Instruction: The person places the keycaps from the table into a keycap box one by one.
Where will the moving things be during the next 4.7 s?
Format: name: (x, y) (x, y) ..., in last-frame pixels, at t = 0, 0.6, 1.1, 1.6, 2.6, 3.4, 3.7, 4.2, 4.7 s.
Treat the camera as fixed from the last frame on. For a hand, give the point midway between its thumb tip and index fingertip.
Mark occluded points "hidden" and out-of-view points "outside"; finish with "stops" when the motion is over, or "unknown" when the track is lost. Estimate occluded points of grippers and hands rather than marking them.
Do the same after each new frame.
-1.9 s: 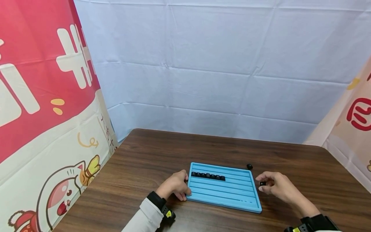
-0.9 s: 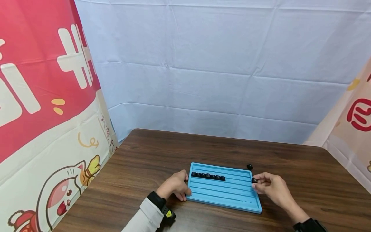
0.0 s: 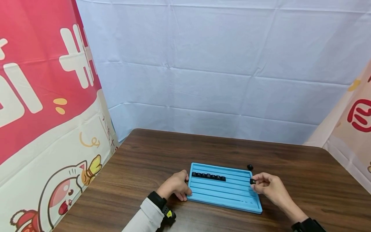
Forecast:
black keycap: (253, 182) (247, 181) (242, 181) (235, 180) (229, 179) stops
right hand: (255, 183) (249, 182) (246, 183) (240, 181) (232, 180) stops

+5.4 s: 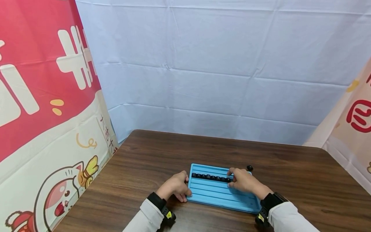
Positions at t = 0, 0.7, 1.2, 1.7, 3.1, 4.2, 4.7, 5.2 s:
right hand: (231, 180) (235, 183) (236, 181) (240, 174) (248, 167) (259, 170) stops

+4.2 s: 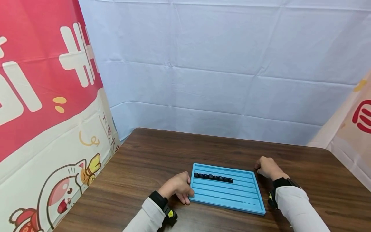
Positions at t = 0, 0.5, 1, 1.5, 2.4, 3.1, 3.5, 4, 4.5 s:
black keycap: hidden hidden hidden hidden (257, 164) (256, 164) (253, 170) (249, 172) (245, 176)
right hand: (262, 170) (262, 170) (262, 170) (261, 170) (259, 165) (258, 166) (255, 170) (252, 173) (249, 177)

